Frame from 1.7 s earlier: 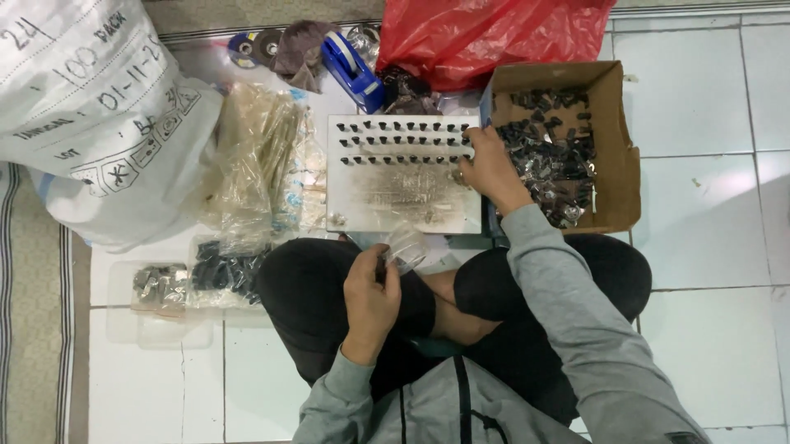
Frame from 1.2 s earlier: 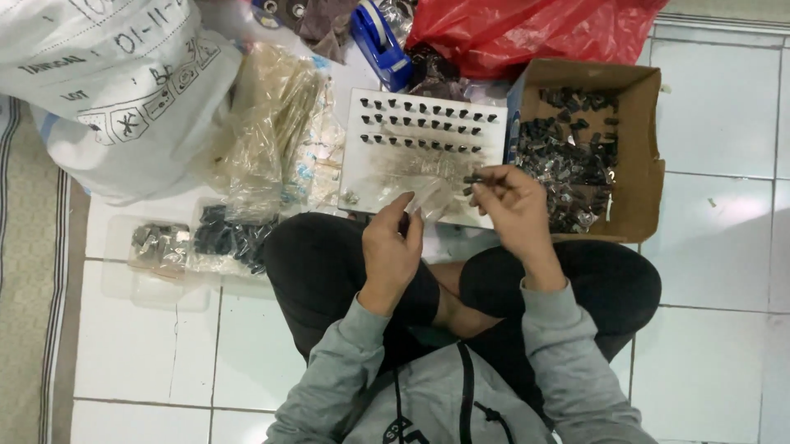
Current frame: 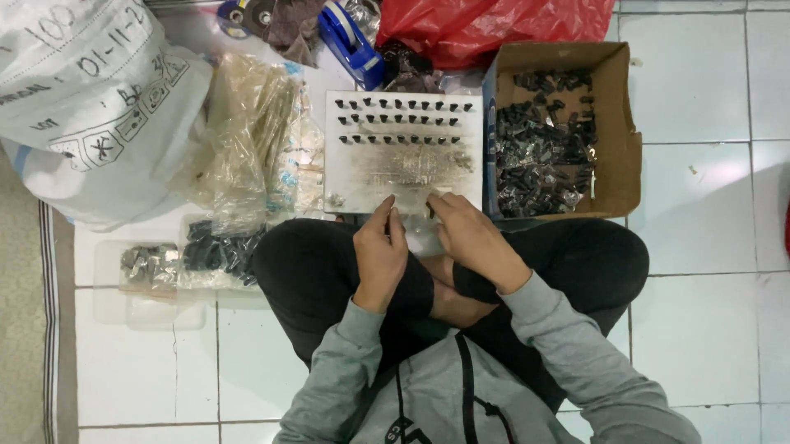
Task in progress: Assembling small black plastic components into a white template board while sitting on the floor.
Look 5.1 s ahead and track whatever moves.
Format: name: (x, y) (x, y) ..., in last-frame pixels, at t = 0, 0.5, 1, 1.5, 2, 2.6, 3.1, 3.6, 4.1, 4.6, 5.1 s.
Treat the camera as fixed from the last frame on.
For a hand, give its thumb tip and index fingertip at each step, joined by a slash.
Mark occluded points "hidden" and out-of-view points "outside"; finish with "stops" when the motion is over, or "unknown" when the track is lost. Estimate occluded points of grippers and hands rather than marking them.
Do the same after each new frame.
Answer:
small clear plastic bag: (417, 229) (421, 218) (419, 220) (414, 216) (411, 206) (396, 197) (397, 191) (390, 189) (389, 177) (381, 177) (368, 175)
left hand: (391, 211)/(390, 194) (412, 218)/(409, 208) (407, 220)/(405, 217) (400, 222)/(392, 216) (415, 226)/(410, 216) (401, 205)/(397, 200) (391, 190)/(388, 179) (366, 191)/(369, 184) (367, 180)/(370, 173) (352, 179)/(356, 173) (341, 177)/(345, 169)
right hand: (442, 224)/(424, 197) (426, 210)/(444, 183) (427, 215)/(420, 201) (432, 214)/(429, 197) (422, 210)/(414, 193) (452, 146)/(449, 133) (407, 191)/(401, 182) (444, 152)/(446, 131) (421, 139)/(422, 133) (418, 157)/(415, 145) (395, 136)/(392, 127)

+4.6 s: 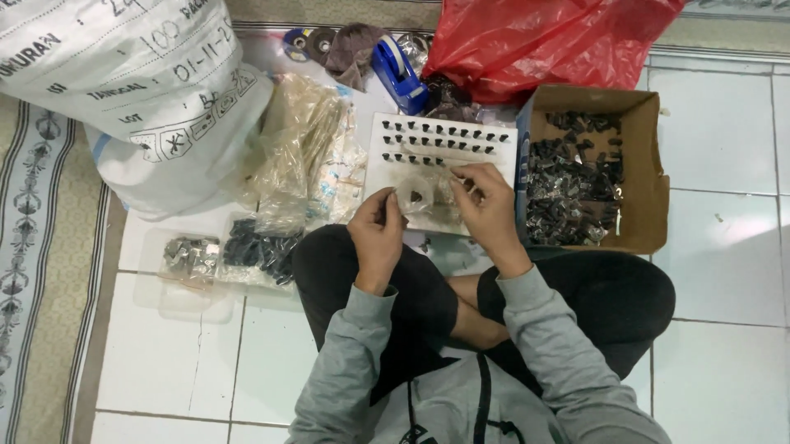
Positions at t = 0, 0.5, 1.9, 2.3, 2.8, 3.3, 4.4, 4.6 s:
small clear plastic bag: (417, 197) (405, 194) (386, 190) (386, 186) (397, 196) (438, 205) (416, 192) (413, 194)
left hand: (392, 197)/(394, 192) (381, 194)/(385, 188) (362, 194)/(367, 188) (363, 189)/(368, 183) (381, 187)/(388, 182) (425, 195)/(431, 189) (394, 188)/(396, 183) (392, 189)/(394, 184)
right hand: (454, 181)/(451, 170) (428, 163)/(425, 156) (388, 161)/(389, 142) (396, 150)/(396, 146) (397, 182)/(386, 173) (441, 204)/(436, 185) (475, 150)/(477, 143) (470, 151)/(471, 146)

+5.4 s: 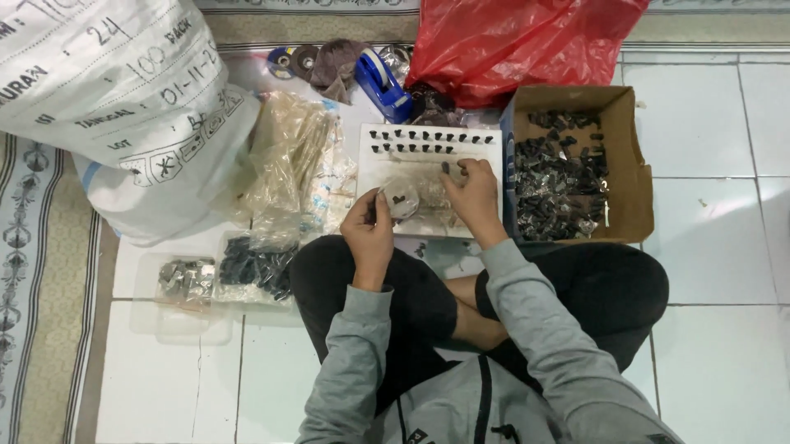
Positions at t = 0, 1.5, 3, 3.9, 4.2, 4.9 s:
right hand: (443, 175)/(460, 164) (467, 159)/(479, 145) (463, 157)/(473, 136) (403, 196)/(394, 186) (440, 180)/(436, 171) (431, 145)/(428, 136)

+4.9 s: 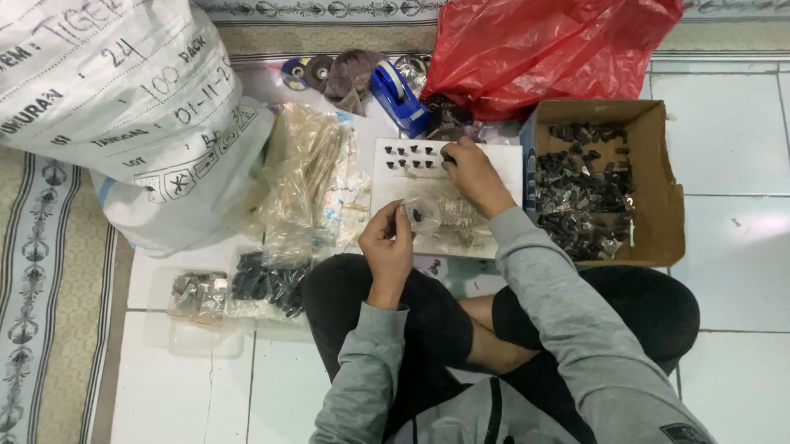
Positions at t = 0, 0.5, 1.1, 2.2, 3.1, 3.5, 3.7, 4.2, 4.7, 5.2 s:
small clear plastic bag: (425, 215) (416, 225) (418, 226) (420, 208) (391, 213) (407, 208) (423, 209) (477, 225) (472, 226) (467, 219)
bunch of small black plastic pieces: (395, 158) (395, 158) (395, 158) (395, 158) (395, 158) (404, 161) (454, 159) (475, 192) (474, 197) hidden
bunch of small black plastic pieces: (421, 157) (421, 157) (421, 157) (439, 175) hidden hidden hidden hidden hidden hidden
bunch of small black plastic pieces: (448, 158) (424, 215) (419, 215) hidden hidden hidden hidden hidden hidden hidden
left hand: (399, 210)/(403, 204) (400, 212)/(407, 206) (402, 217)/(410, 211) (394, 202)/(400, 196) (361, 213)/(369, 209) (382, 203)/(390, 199) (396, 199)/(405, 196) (468, 205)/(475, 203) (460, 205)/(469, 201) (459, 209)/(468, 200)
right hand: (446, 165)/(443, 154) (418, 222)/(412, 208) (420, 223)/(416, 204) (430, 189)/(431, 172) (411, 181)/(418, 146) (401, 167)/(397, 160) (450, 163)/(452, 155) (470, 200)/(467, 189) (469, 206)/(472, 195) (460, 205)/(461, 186)

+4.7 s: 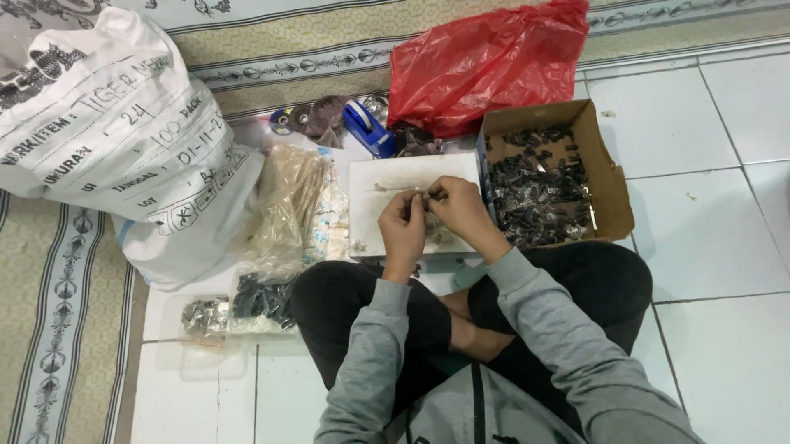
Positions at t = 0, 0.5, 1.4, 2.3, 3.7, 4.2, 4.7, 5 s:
small clear plastic bag: (431, 217) (429, 214) (427, 210) (413, 201) (413, 197) (419, 193) (412, 194) (412, 197)
left hand: (413, 197)/(423, 193) (416, 202)/(423, 194) (410, 206)/(411, 192) (394, 185)/(379, 186) (400, 178)/(387, 161) (422, 195)/(410, 166) (426, 240)/(424, 236) (416, 240)/(421, 232)
right hand: (428, 201)/(430, 192) (424, 205)/(424, 189) (431, 194)/(434, 194) (448, 219)/(444, 209) (444, 228)/(438, 217) (448, 229)/(443, 226) (449, 230)/(440, 222) (448, 235)/(436, 225)

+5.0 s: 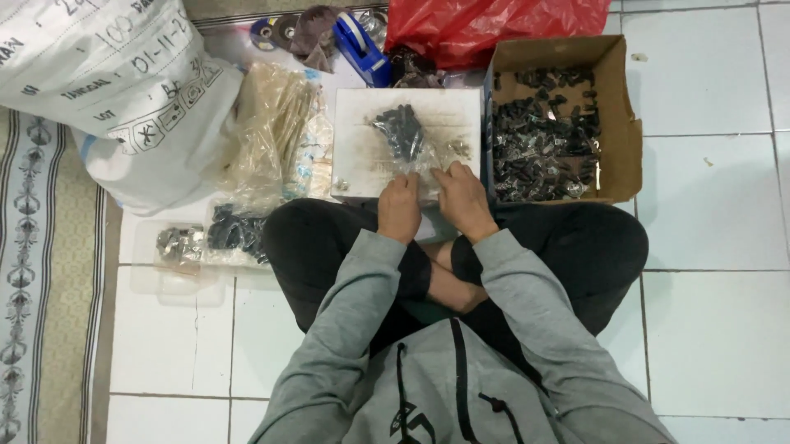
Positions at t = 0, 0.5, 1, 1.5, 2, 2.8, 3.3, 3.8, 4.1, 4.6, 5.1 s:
small clear plastic bag: (407, 141) (402, 139) (403, 147) (398, 142) (395, 139) (396, 132) (392, 130) (389, 129) (388, 130) (393, 129) (395, 130)
strip of clear tape: hidden hidden hidden hidden hidden hidden hidden (372, 61) (375, 63) (377, 61) (388, 68)
left hand: (408, 189)/(414, 181) (412, 202)/(415, 185) (408, 189)/(408, 185) (410, 200)/(409, 181) (392, 161)/(393, 166) (433, 171)/(416, 141) (436, 172)/(413, 140) (430, 173)/(404, 136) (425, 173)/(403, 137) (432, 175)/(408, 138) (436, 176)/(411, 141)
right hand: (443, 186)/(432, 174) (449, 198)/(429, 180) (436, 182)/(434, 163) (430, 180)/(431, 179) (413, 143)/(421, 145) (420, 106)/(426, 108) (373, 51)/(378, 50) (371, 52)/(371, 56) (379, 56)/(381, 62) (383, 67)/(387, 63) (392, 65)/(394, 62)

